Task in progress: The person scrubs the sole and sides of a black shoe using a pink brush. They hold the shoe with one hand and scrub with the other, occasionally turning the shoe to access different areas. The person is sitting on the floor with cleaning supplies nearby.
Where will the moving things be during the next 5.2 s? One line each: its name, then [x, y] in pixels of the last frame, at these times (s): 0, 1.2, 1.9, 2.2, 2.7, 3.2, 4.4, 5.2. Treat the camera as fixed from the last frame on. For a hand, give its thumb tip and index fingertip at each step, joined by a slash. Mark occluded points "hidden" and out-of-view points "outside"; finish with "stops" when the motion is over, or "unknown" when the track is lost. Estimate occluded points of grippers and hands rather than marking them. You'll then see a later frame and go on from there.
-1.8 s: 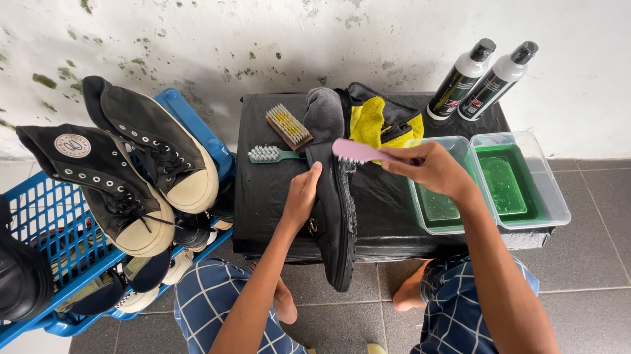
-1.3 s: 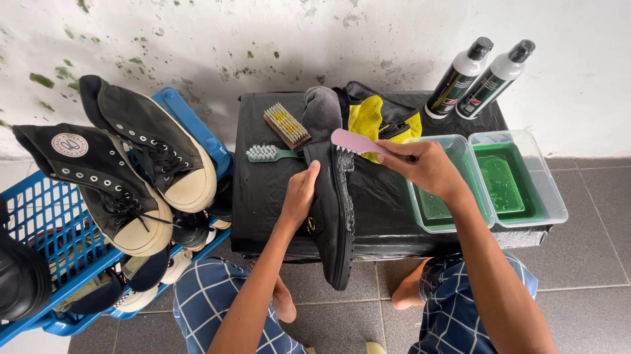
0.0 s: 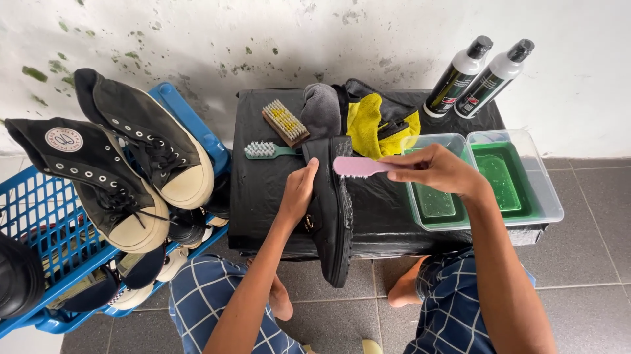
left hand: [311, 161]/[314, 190] [311, 161]/[314, 190] [311, 160]/[314, 192] [311, 160]/[316, 192] [310, 161]/[312, 193] [310, 161]/[311, 192] [310, 162]/[314, 192] [298, 174]/[314, 162]
right hand: [393, 178]/[382, 166] [401, 199]/[384, 183] [399, 211]/[381, 197] [398, 206]/[380, 191] [388, 184]/[377, 174] [385, 173]/[377, 162] [380, 158]/[376, 140] [377, 171]/[369, 157]

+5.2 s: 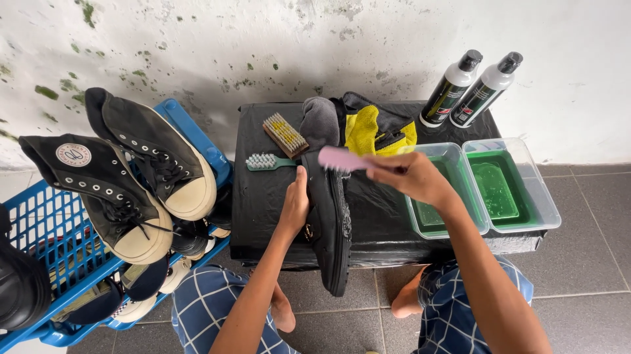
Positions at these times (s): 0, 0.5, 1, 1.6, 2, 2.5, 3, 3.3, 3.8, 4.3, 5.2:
left hand: [299, 183]/[313, 171] [284, 171]/[320, 192] [283, 172]/[326, 191] [282, 172]/[323, 195] [288, 159]/[303, 165] [278, 172]/[319, 199] [297, 166]/[317, 195] [303, 175]/[317, 174] [319, 183]/[324, 173] stops
right hand: [374, 178]/[365, 165] [362, 189]/[353, 183] [355, 167]/[348, 156] [353, 159]/[348, 148] [344, 180]/[338, 173] [359, 181]/[351, 176] [360, 166]/[352, 157] [357, 165]/[351, 158] [359, 182]/[352, 177] [356, 181]/[347, 174] [359, 187]/[351, 177]

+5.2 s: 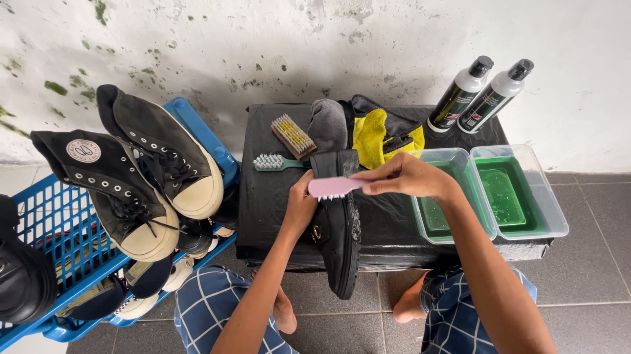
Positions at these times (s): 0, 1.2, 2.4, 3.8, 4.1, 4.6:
left hand: [320, 183]/[326, 174] [316, 175]/[324, 160] [314, 172]/[322, 159] [312, 170]/[318, 160] [307, 174]/[324, 179] [309, 171]/[323, 186]
right hand: [366, 190]/[358, 180] [382, 166]/[374, 153] [371, 196]/[363, 184] [431, 158]/[427, 141] [473, 160]/[472, 154] [458, 171]/[455, 166]

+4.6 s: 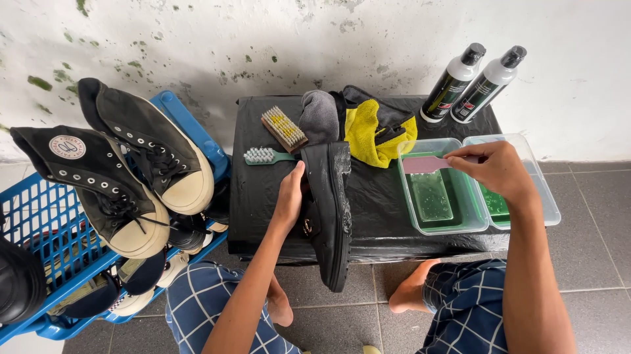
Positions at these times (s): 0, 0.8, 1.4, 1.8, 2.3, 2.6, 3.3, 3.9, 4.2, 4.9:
left hand: [300, 165]/[316, 180] [297, 163]/[313, 160] [289, 163]/[316, 157] [286, 162]/[315, 156] [294, 171]/[314, 155] [312, 169]/[313, 149] [314, 168]/[316, 149] [314, 170]/[320, 155] [315, 169]/[320, 156] [311, 178]/[317, 165]
right hand: [452, 162]/[449, 156] [455, 159]/[453, 152] [457, 156]/[455, 148] [461, 150]/[460, 141] [436, 150]/[433, 135] [381, 165]/[379, 150] [367, 173]/[356, 169] [354, 156]/[348, 146] [354, 147]/[348, 137] [347, 164]/[338, 155]

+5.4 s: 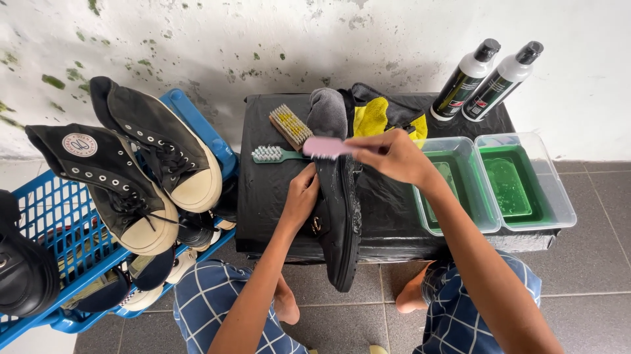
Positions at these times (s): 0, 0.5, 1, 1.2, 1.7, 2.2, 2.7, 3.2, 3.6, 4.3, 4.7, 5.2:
left hand: [320, 168]/[330, 156] [321, 169]/[332, 160] [321, 169]/[330, 155] [320, 169]/[331, 167] [319, 172]/[327, 161] [319, 170]/[331, 162] [316, 171]/[331, 169] [314, 176]/[326, 173] [315, 184]/[324, 186] [318, 178]/[330, 171] [317, 174]/[321, 167] [334, 176]/[332, 177]
right hand: [356, 154]/[347, 144] [359, 146]/[351, 134] [353, 147]/[348, 132] [352, 160]/[343, 152] [362, 160]/[352, 150] [373, 182]/[358, 175] [369, 165]/[358, 157] [353, 173]/[343, 166] [352, 177]/[343, 172] [366, 186]/[351, 183] [370, 182]/[354, 173] [368, 189]/[356, 185]

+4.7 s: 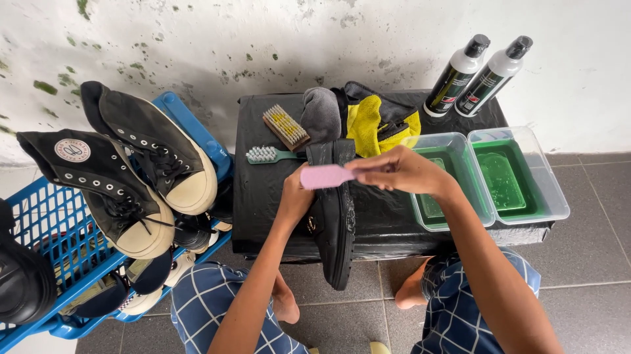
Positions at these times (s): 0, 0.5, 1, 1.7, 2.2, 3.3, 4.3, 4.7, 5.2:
left hand: [312, 173]/[316, 165] [328, 174]/[326, 175] [321, 169]/[327, 165] [324, 171]/[328, 164] [325, 173]/[327, 164] [312, 174]/[323, 161] [317, 169]/[328, 163] [318, 167]/[327, 161] [318, 173]/[327, 167]
right hand: [363, 180]/[348, 171] [362, 187]/[350, 183] [366, 162]/[355, 151] [365, 174]/[355, 165] [368, 185]/[356, 178] [360, 181]/[350, 171] [364, 178]/[355, 161] [360, 181]/[352, 165] [359, 199]/[349, 182]

